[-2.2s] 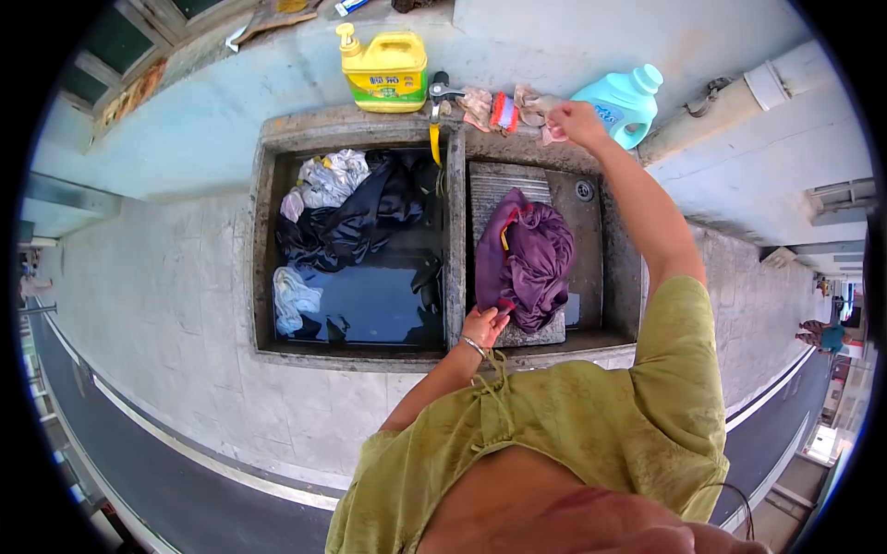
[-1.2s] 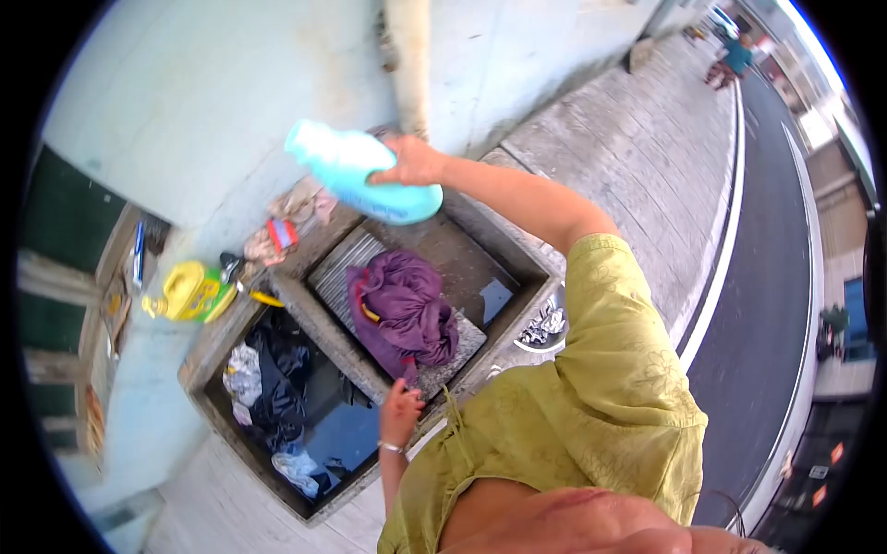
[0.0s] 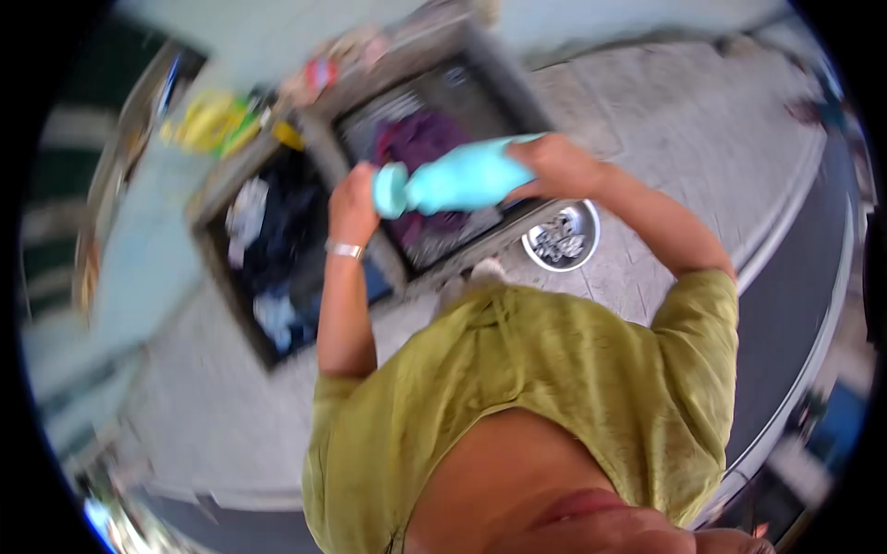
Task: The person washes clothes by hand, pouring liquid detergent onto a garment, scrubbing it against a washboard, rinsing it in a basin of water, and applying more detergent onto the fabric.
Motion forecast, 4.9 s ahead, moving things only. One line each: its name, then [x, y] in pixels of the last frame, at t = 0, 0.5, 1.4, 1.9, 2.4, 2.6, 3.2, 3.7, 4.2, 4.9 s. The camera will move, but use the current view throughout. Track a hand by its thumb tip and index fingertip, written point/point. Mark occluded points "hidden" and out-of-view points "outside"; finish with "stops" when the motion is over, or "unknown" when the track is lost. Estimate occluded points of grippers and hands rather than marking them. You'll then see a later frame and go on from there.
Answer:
turquoise detergent bottle: [474, 176] [427, 162] [420, 188] [424, 194] [425, 188] [421, 155] [404, 151] [402, 174] [442, 139] [501, 139]
turquoise bottle cap: [391, 191] [409, 274] [464, 243] [411, 245] [418, 242] [424, 246] [428, 246] [416, 246] [376, 229] [394, 153]
purple garment: [420, 150] [400, 191] [410, 170] [408, 174] [403, 170] [417, 188] [419, 183] [420, 185] [402, 184] [441, 168]
left hand: [371, 171]/[374, 184] [411, 249]/[399, 231] [480, 217]/[481, 206] [412, 234]/[427, 230] [412, 227]/[420, 223] [423, 227]/[432, 225] [428, 226]/[433, 224] [419, 221]/[425, 221] [375, 215]/[380, 213] [395, 133]/[387, 112]
right hand: [514, 194]/[515, 154] [460, 156]/[464, 126] [458, 172]/[450, 146] [460, 177]/[449, 151] [462, 177]/[455, 149] [443, 148]/[444, 121] [429, 144]/[426, 118] [435, 163]/[426, 137] [457, 134]/[467, 109] [530, 151]/[539, 133]

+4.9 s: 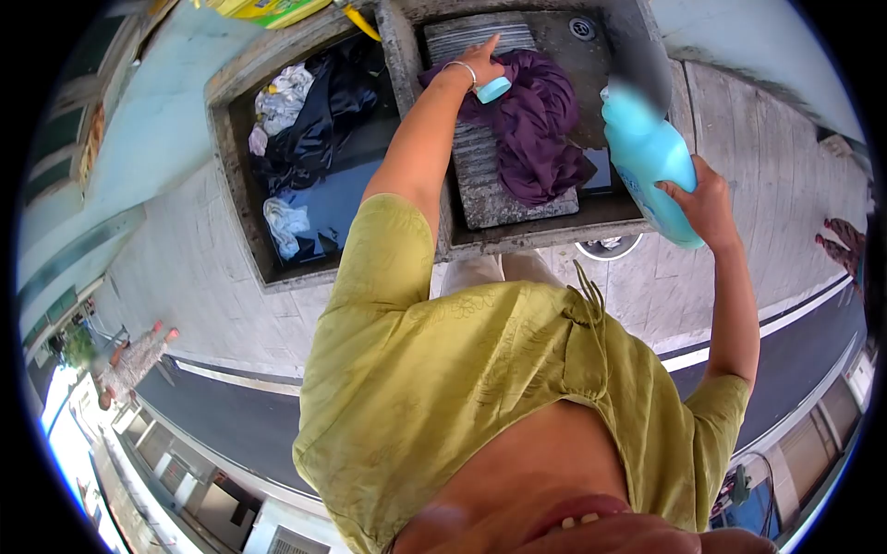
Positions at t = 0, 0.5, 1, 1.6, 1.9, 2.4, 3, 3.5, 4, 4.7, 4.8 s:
turquoise detergent bottle: [651, 163] [691, 204] [664, 181] [621, 148] [578, 158] [597, 133] [598, 158] [614, 127] [586, 154] outside outside
turquoise bottle cap: [492, 89] [486, 58] [495, 172] [498, 282] [480, 225] [526, 191] [516, 165] [492, 135] [504, 213] [474, 146] [462, 153]
purple garment: [534, 122] [536, 115] [517, 125] [495, 138] [498, 142] [507, 117] [537, 166] [524, 165] [516, 147] [517, 155] [517, 155]
left hand: [498, 63]/[495, 36] [501, 28]/[510, 30] unknown
right hand: [662, 182]/[679, 166] [691, 207]/[708, 197] unknown

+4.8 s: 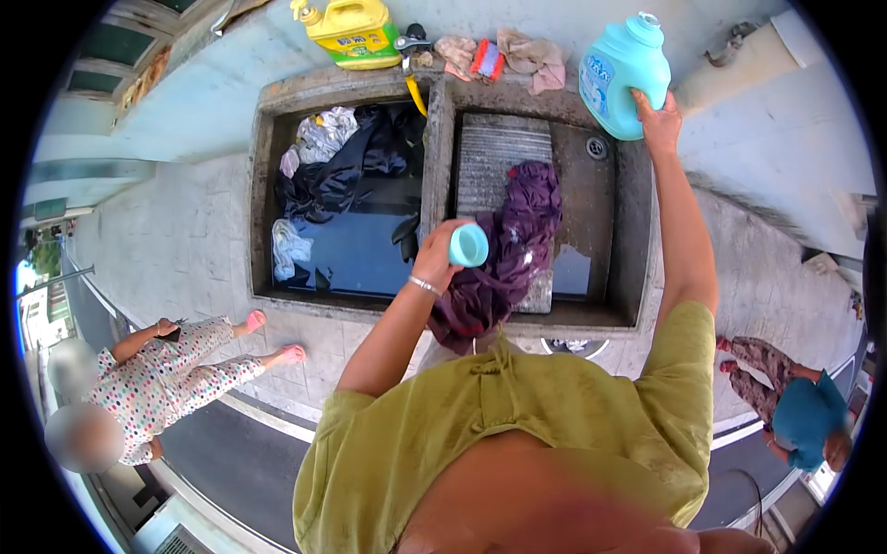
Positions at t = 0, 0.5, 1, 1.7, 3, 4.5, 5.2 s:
turquoise detergent bottle: [624, 79] [603, 54] [610, 86] stops
turquoise bottle cap: [467, 245] [460, 252] [519, 179] [689, 27] hidden [642, 38] [642, 38]
purple garment: [507, 252] [507, 252] [507, 252] [516, 237] [520, 243] [528, 234] [491, 232]
left hand: [451, 223]/[470, 220] [443, 222]/[461, 223] [496, 168]/[510, 155] [492, 287]/[497, 262] [486, 277]/[482, 255] [493, 195]/[481, 186] [512, 251]/[506, 231]
right hand: [630, 87]/[642, 90] [623, 66]/[632, 63] [540, 216]/[532, 166] [685, 34]/[699, 13] [527, 208]/[538, 186] [498, 182]/[493, 167] [514, 248]/[517, 231]

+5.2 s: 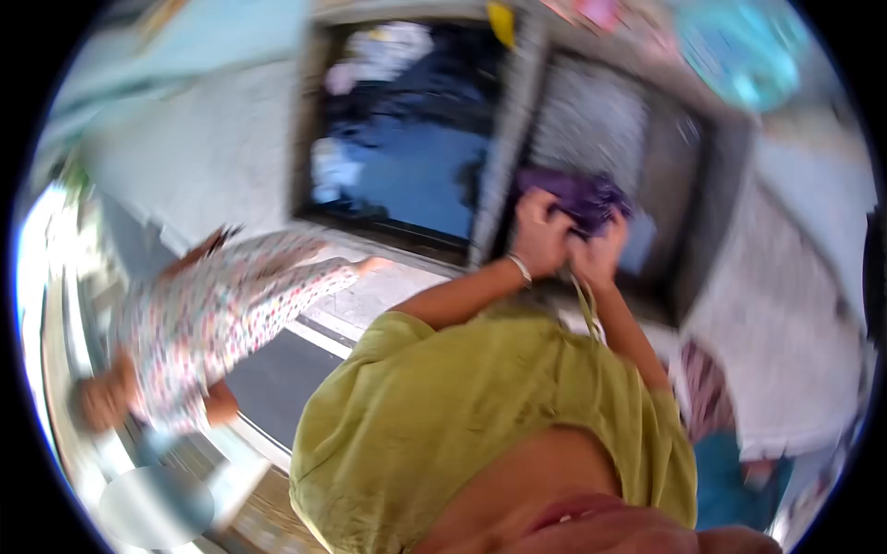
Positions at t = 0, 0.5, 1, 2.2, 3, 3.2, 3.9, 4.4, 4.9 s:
purple garment: [575, 198] [598, 181] [597, 174] [614, 161] [596, 221] [610, 173] [607, 165] [611, 176] [600, 192]
left hand: [600, 240]/[600, 217] [595, 192]/[596, 174] [597, 146]/[588, 123] [614, 128]/[607, 117] [582, 230]/[581, 225] [610, 140]/[609, 139] [611, 122]/[606, 122] [605, 154]/[611, 147] [591, 205]/[588, 200]
right hand: [601, 235]/[610, 218] [608, 194]/[614, 181] [607, 151]/[620, 139] [629, 141]/[639, 140] [587, 242]/[597, 235] [624, 147]/[623, 147] [627, 133]/[626, 130] [627, 148]/[631, 146] [600, 203]/[609, 202]

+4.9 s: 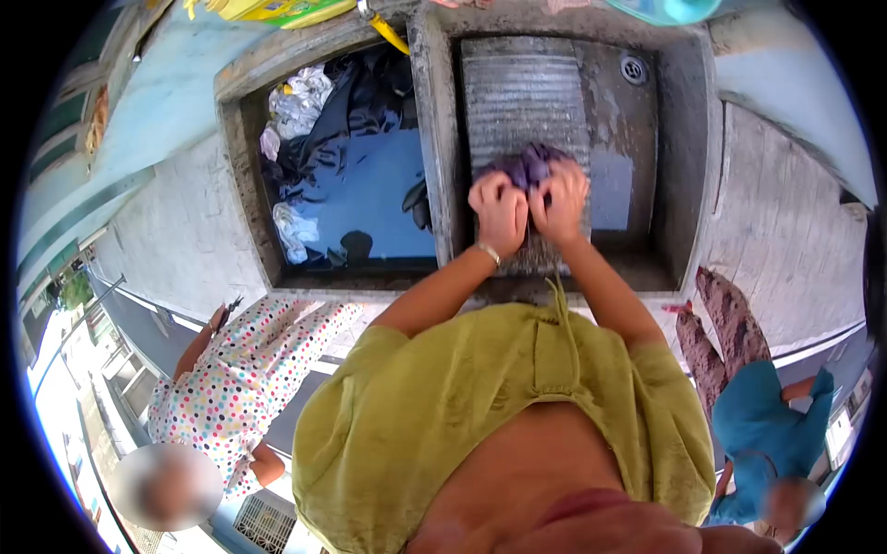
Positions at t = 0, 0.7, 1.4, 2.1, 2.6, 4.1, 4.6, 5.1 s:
purple garment: [528, 172] [535, 136] [537, 141] [533, 151] [540, 134] [544, 154] [534, 138] [531, 135]
left hand: [523, 190]/[518, 186] [528, 139]/[520, 123] [526, 116]/[515, 108] [520, 135]/[509, 121] [528, 108]/[524, 102] [492, 186]/[479, 144] [518, 111]/[479, 108] [521, 140]/[504, 129]
right hand: [533, 183]/[542, 178] [536, 132]/[549, 117] [537, 96]/[540, 91] [533, 114]/[538, 108] [550, 96]/[553, 95] [680, 382]/[678, 367] [548, 107]/[563, 99] [535, 140]/[548, 138]

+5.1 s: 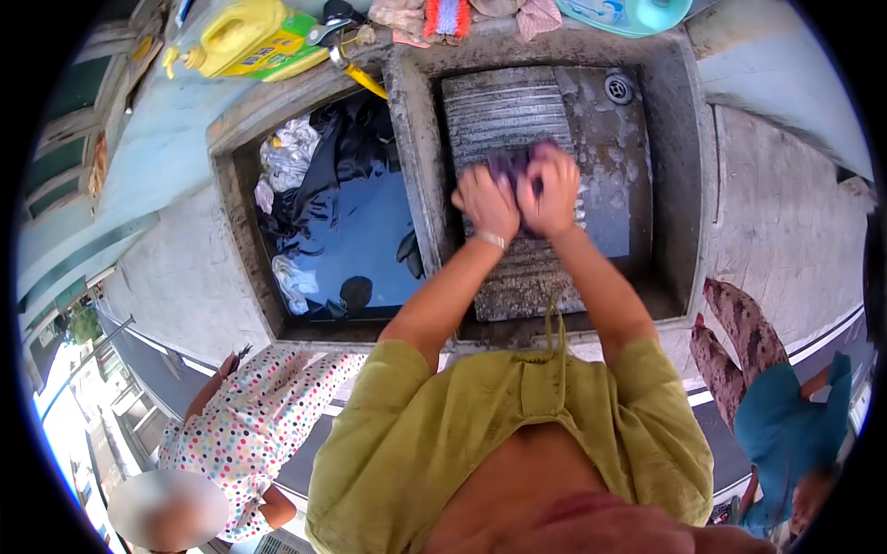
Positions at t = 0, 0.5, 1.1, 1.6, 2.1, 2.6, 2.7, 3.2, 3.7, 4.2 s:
purple garment: [516, 173] [530, 238] [531, 230] [525, 255] [535, 221] [544, 196] [546, 162] [522, 195] stops
left hand: [506, 179]/[489, 169] [516, 245]/[508, 240] [520, 240]/[515, 235] [521, 270]/[516, 254] [526, 205]/[519, 188] [530, 167]/[531, 162] [529, 180]/[533, 174] [509, 172]/[502, 162] [522, 141]/[516, 134] [516, 173]/[512, 167]
right hand: [520, 179]/[533, 174] [533, 252]/[544, 246] [535, 237]/[541, 233] [533, 273]/[539, 263] [538, 205]/[540, 190] [556, 144]/[558, 156] [560, 150]/[564, 154] [527, 179]/[529, 164] [528, 141]/[537, 133] [524, 164]/[533, 166]

